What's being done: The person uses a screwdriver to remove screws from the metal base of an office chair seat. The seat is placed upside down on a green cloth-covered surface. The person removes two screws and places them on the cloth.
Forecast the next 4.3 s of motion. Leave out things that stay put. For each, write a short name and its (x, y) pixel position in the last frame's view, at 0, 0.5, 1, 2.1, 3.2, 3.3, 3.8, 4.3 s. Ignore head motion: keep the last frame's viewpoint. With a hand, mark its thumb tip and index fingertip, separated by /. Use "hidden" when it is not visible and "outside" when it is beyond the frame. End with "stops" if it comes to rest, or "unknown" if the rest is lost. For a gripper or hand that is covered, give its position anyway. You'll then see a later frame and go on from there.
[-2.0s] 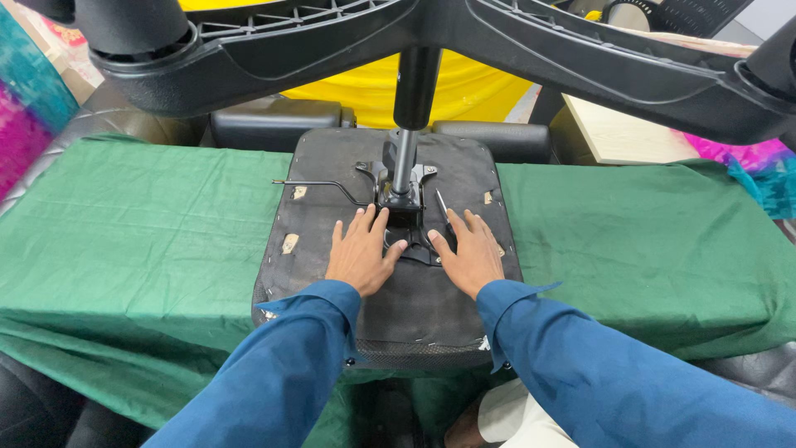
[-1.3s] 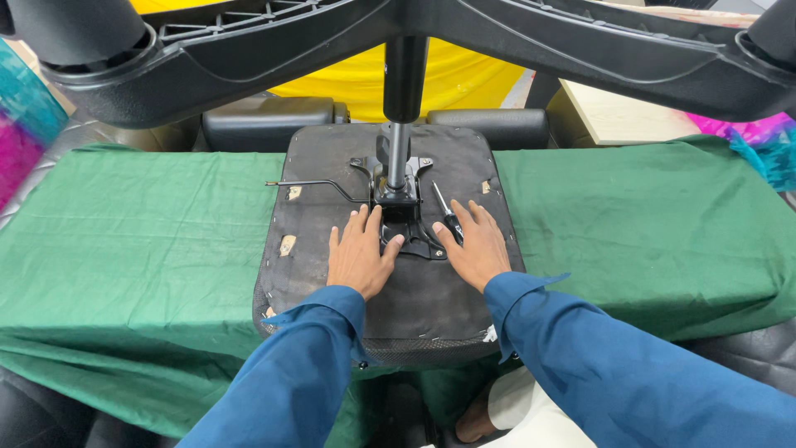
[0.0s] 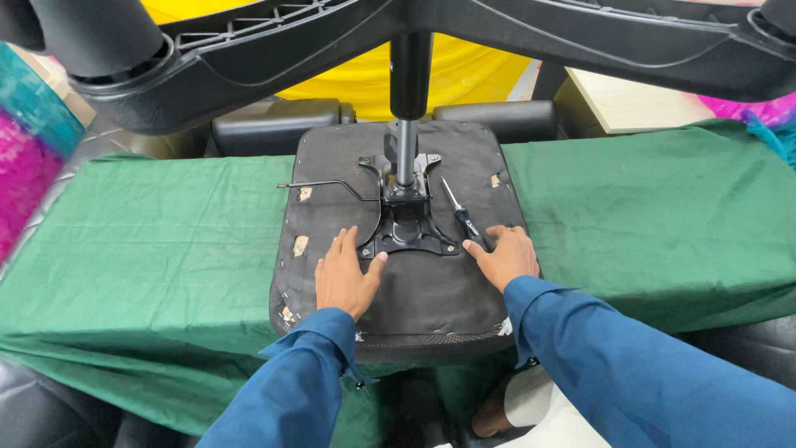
black-handled screwdriver: (465, 220) (492, 219) (485, 234) (492, 219) (485, 213) (485, 212) (476, 214) (475, 214)
left hand: (383, 257)/(350, 228) (392, 232)/(374, 223) (418, 208)/(420, 224) (425, 244)/(417, 223) (416, 315)/(374, 239) (417, 313)/(374, 239) unknown
right hand: (467, 244)/(492, 231) (525, 224)/(519, 236) (529, 228)/(529, 247) (520, 192)/(540, 190) (487, 188)/(512, 170) (481, 193)/(515, 171) (473, 196)/(498, 166) (471, 199)/(495, 169)

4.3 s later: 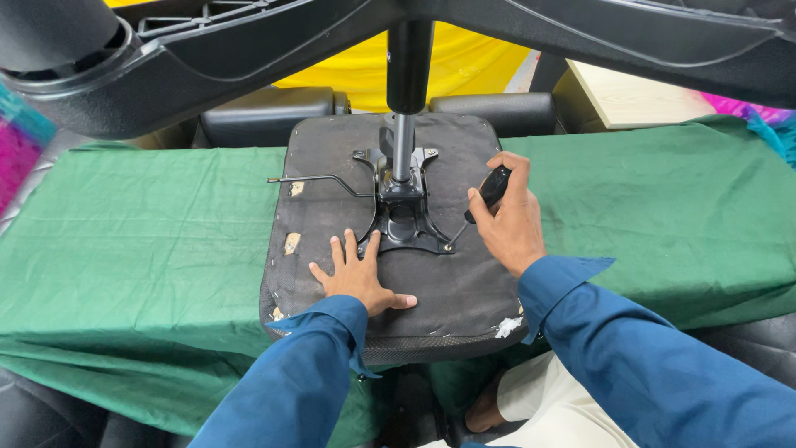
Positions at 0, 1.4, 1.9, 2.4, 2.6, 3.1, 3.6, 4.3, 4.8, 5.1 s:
black-handled screwdriver: (478, 209) (475, 204) (468, 204) (471, 200) (472, 200) (470, 199) stops
right hand: (473, 193)/(499, 162) (466, 189)/(490, 154) (459, 194)/(477, 153) (463, 169)/(477, 142) (470, 169)/(478, 146) (471, 149)/(473, 137) (484, 151)/(480, 140) (491, 154)/(485, 137) (493, 158)/(501, 135) (494, 151)/(492, 144)

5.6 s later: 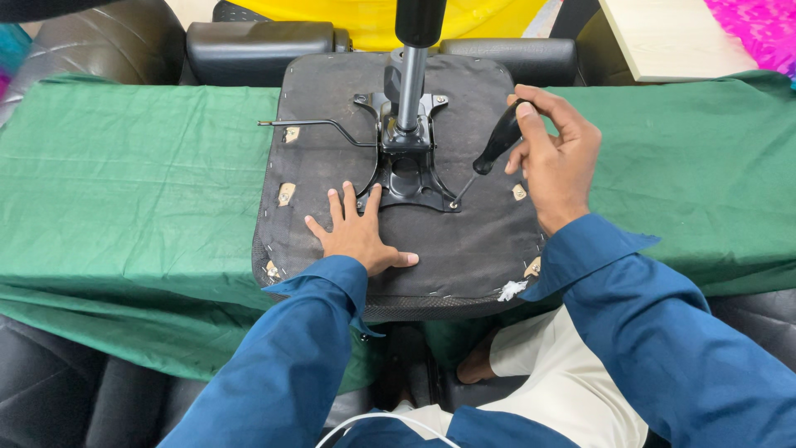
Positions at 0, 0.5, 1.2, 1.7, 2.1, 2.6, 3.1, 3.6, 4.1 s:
right hand: (521, 106)/(516, 92) (510, 107)/(510, 91) (515, 106)/(514, 78) (497, 111)/(501, 91) (516, 114)/(504, 97) (506, 113)/(504, 87) (509, 112)/(509, 94) (506, 110)/(505, 104) (517, 108)/(506, 98)

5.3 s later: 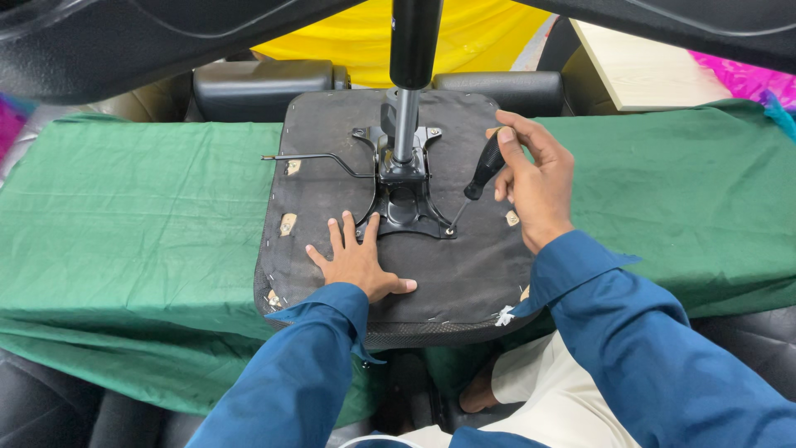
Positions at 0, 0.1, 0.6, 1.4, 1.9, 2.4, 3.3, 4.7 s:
right hand: (503, 133)/(497, 120) (505, 131)/(495, 123) (495, 135)/(496, 120) (500, 132)/(494, 125) (503, 131)/(495, 116) (507, 119)/(499, 107) (488, 121)/(491, 107) (494, 123)/(493, 106)

